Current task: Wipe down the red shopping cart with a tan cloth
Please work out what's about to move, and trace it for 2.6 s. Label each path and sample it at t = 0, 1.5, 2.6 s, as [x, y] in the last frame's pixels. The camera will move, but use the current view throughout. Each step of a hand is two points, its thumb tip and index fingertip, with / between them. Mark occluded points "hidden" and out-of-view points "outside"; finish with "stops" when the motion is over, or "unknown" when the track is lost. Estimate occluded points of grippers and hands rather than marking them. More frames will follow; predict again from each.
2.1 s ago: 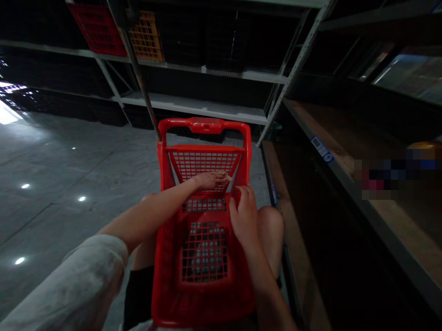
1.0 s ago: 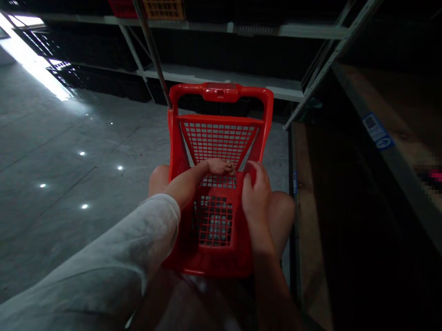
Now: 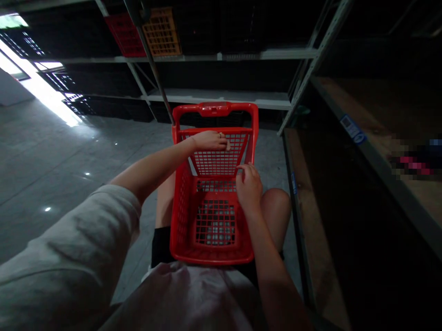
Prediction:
red shopping cart: [215, 184] [215, 188] [219, 174]
left hand: [220, 150]/[222, 153] [199, 145]/[206, 142] [189, 133]/[194, 133]

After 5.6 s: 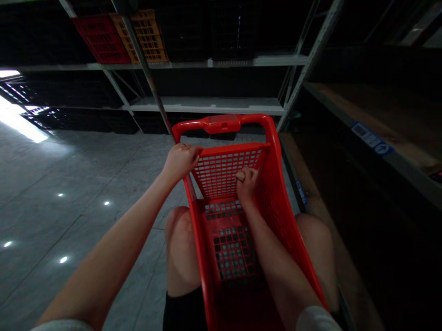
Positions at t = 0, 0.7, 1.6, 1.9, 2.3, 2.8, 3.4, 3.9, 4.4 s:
red shopping cart: [235, 216] [236, 214] [243, 215] [238, 214] [235, 215] [236, 214] [232, 216] [236, 212] [236, 204]
tan cloth: hidden [248, 176] [225, 188] [219, 191] [248, 174] [253, 167] [242, 143] [276, 135] [233, 109]

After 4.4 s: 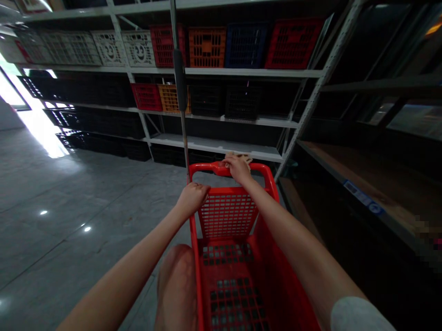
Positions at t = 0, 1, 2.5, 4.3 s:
red shopping cart: [238, 248] [237, 247] [243, 243] [247, 241]
tan cloth: [240, 158] hidden hidden [157, 153]
left hand: [205, 193]/[206, 193] [206, 193]/[207, 194] [207, 198]/[207, 197] [166, 186]/[171, 188]

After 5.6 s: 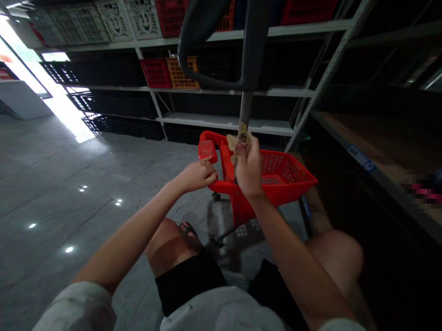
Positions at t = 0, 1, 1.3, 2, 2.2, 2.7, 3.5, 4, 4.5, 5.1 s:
red shopping cart: [261, 179] [260, 168] [253, 172] [238, 169] [238, 168] [230, 167] [233, 167] [236, 165] [240, 161] [244, 165]
tan cloth: hidden [259, 176] [271, 174] [270, 173] [280, 171] [253, 174] [260, 174] [226, 186] [238, 190] [232, 196]
left hand: [215, 175]/[215, 182] [227, 172]/[223, 183] [213, 167]/[210, 177] [237, 176]/[229, 177] [236, 176]/[227, 177] [225, 177]/[215, 176] [223, 177]/[228, 173] [217, 173]/[217, 175] [235, 173]/[233, 177] [236, 173]/[232, 176]

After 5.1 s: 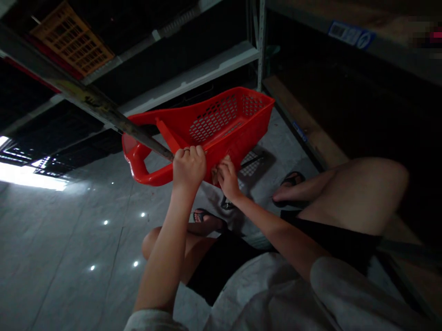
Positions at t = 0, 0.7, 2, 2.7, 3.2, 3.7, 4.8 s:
red shopping cart: [207, 133] [206, 141] [199, 144] [201, 140] [200, 142] [194, 147] [211, 138]
tan cloth: [218, 173] [261, 132] [258, 148] [242, 150] [221, 184] [217, 175] [185, 146]
left hand: [202, 150]/[201, 155] [202, 163]/[191, 168] [226, 145]/[219, 150] [200, 154]/[196, 156] [194, 156]/[195, 158] [180, 170]/[187, 159] [175, 174]/[181, 164]
right hand: [219, 171]/[213, 166] [258, 133]/[263, 126] [264, 136]/[270, 133] [243, 142]/[245, 140] [216, 187]/[216, 184] [216, 187]/[211, 186] [185, 153]/[179, 131]

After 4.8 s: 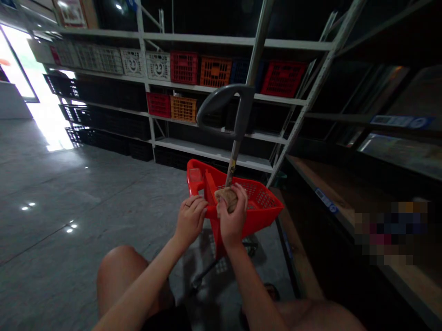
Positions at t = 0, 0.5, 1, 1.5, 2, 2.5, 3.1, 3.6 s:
tan cloth: [227, 198] [273, 168] [269, 215] [267, 219] [243, 202] [234, 195] [251, 199] [226, 189]
left hand: [205, 208]/[209, 204] [242, 218]/[246, 208] [261, 222]/[264, 201] [258, 221]/[269, 208] [240, 209]/[247, 203] [234, 195]/[241, 197] [247, 199]/[256, 199] [224, 190]/[231, 183]
right hand: [224, 201]/[229, 189] [272, 165]/[285, 147] [271, 210]/[264, 206] [284, 221]/[265, 213] [258, 221]/[255, 205] unknown

